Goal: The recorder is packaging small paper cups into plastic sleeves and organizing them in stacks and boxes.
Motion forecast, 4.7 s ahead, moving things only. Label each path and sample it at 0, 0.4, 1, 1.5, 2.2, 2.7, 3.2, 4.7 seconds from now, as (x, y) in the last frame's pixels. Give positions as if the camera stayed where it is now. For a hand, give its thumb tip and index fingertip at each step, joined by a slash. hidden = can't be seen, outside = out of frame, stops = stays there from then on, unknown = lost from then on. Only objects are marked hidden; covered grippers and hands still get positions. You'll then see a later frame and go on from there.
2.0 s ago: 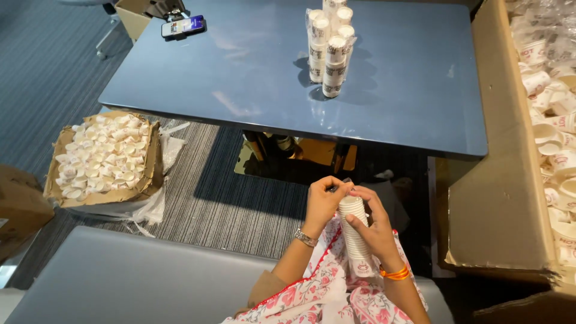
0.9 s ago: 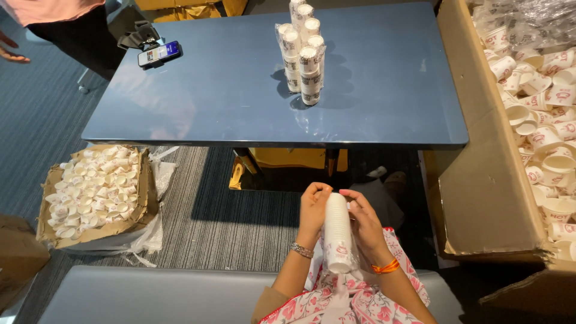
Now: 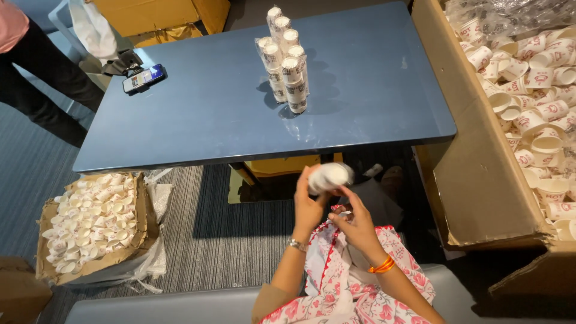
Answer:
plastic-sleeved stack of paper cups: (329, 177) (268, 97) (268, 85) stops
unwrapped stack of paper cups: hidden hidden hidden hidden (510, 93) (514, 90) (533, 82) (525, 97)
left hand: (330, 190)/(316, 169) (284, 105)/(262, 100) (342, 104)/(317, 83) (494, 116)/(496, 84) (540, 92)/(515, 64) (546, 88)/(515, 66) (540, 96)/(516, 56) (551, 97)/(526, 81)
right hand: (331, 216)/(337, 190) (396, 219)/(392, 212) outside (492, 111)/(486, 96) (525, 82)/(521, 87) (495, 117)/(506, 111) (553, 57)/(551, 64) (507, 126)/(516, 111)

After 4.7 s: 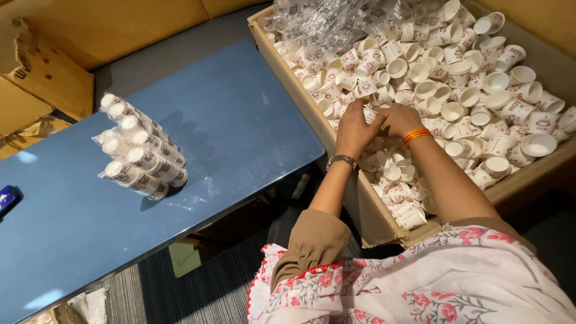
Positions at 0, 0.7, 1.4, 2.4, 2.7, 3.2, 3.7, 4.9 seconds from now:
left hand: (386, 112)/(365, 101) (395, 107)/(377, 93) (393, 108)/(369, 97) (390, 110)/(375, 91) (392, 112)/(377, 92) (390, 112)/(376, 91) (381, 111)/(367, 90) (383, 118)/(358, 85)
right hand: (375, 134)/(377, 116) (396, 81)/(392, 85) (393, 109)/(389, 100) (403, 89)/(395, 91) (366, 151)/(369, 138) (367, 156)/(367, 158) (375, 140)/(381, 142) (372, 104)/(375, 111)

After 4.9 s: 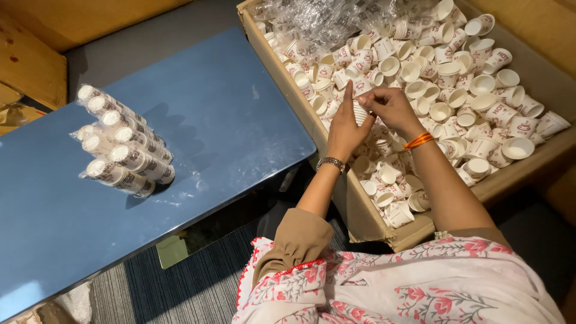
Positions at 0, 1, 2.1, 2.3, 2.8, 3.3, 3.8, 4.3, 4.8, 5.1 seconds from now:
unwrapped stack of paper cups: (359, 112) (318, 218) (291, 286) (283, 299) (286, 310) (295, 307) (267, 261) (212, 182) (210, 168) (210, 168)
white printed paper cup: hidden hidden (321, 255) (303, 276) hidden hidden hidden hidden hidden hidden
white printed paper cup: hidden hidden (342, 278) (324, 305) (336, 314) hidden hidden hidden hidden hidden
left hand: (373, 116)/(348, 80) (327, 203)/(335, 203) (304, 289)/(301, 260) (299, 305)/(290, 263) (305, 313)/(304, 276) (316, 314)/(308, 279) (272, 270)/(267, 234) (230, 181)/(207, 174) (294, 172)/(262, 152) (412, 199)/(422, 178)
right hand: (362, 100)/(364, 107) (339, 208)/(330, 200) (360, 287)/(344, 258) (341, 305)/(321, 281) (344, 316)/(319, 306) (312, 309)/(298, 280) (292, 258)/(295, 235) (245, 225)/(239, 204) (400, 247)/(393, 235) (378, 208)/(383, 199)

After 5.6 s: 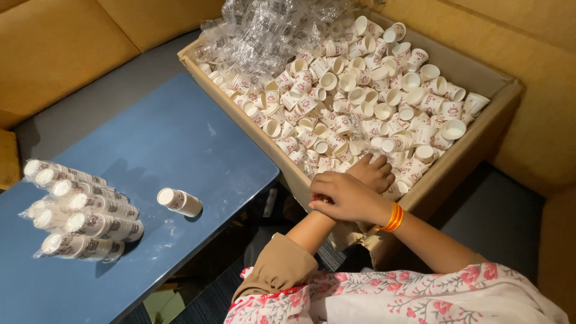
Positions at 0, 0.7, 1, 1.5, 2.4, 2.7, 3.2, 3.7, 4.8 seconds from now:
short stack of paper cups: hidden hidden hidden (321, 119) (305, 120) (324, 117) (324, 117) (319, 120) (115, 217)
left hand: (385, 192)/(383, 180) (347, 149)/(348, 141) (346, 141)/(343, 129) (334, 123)/(313, 108) (316, 127)/(300, 112) (335, 126)/(313, 101) (338, 115)/(317, 106) (337, 120)/(311, 111) (162, 194)/(160, 193)
right hand: (313, 206)/(318, 198) (365, 91)/(353, 74) (371, 89)/(373, 81) (323, 111)/(321, 110) (341, 121)/(328, 109) (341, 115)/(323, 105) (339, 115)/(334, 99) (321, 109)/(311, 109) (330, 126)/(327, 119)

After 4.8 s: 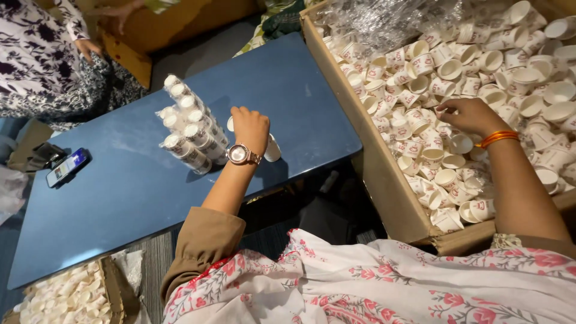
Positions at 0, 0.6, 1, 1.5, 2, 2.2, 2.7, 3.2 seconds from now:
short stack of paper cups: (238, 124) (242, 126) (255, 126) (255, 126) (255, 126) (255, 126) hidden hidden
white printed paper cup: hidden hidden hidden hidden (416, 124) (354, 126) (249, 116) (253, 118)
left hand: (259, 129)/(258, 128) (244, 144)/(255, 130) (255, 154)/(268, 130) (424, 136)/(427, 115) (423, 133)/(411, 104) (370, 130)/(349, 105) (261, 107)/(240, 102) (356, 95)/(343, 72)
right hand: (439, 118)/(438, 110) (434, 120)/(433, 113) (435, 123)/(433, 113) (424, 139)/(421, 129) (421, 119)/(414, 110) (420, 112)/(418, 105) (423, 129)/(422, 119) (419, 123)/(417, 113)

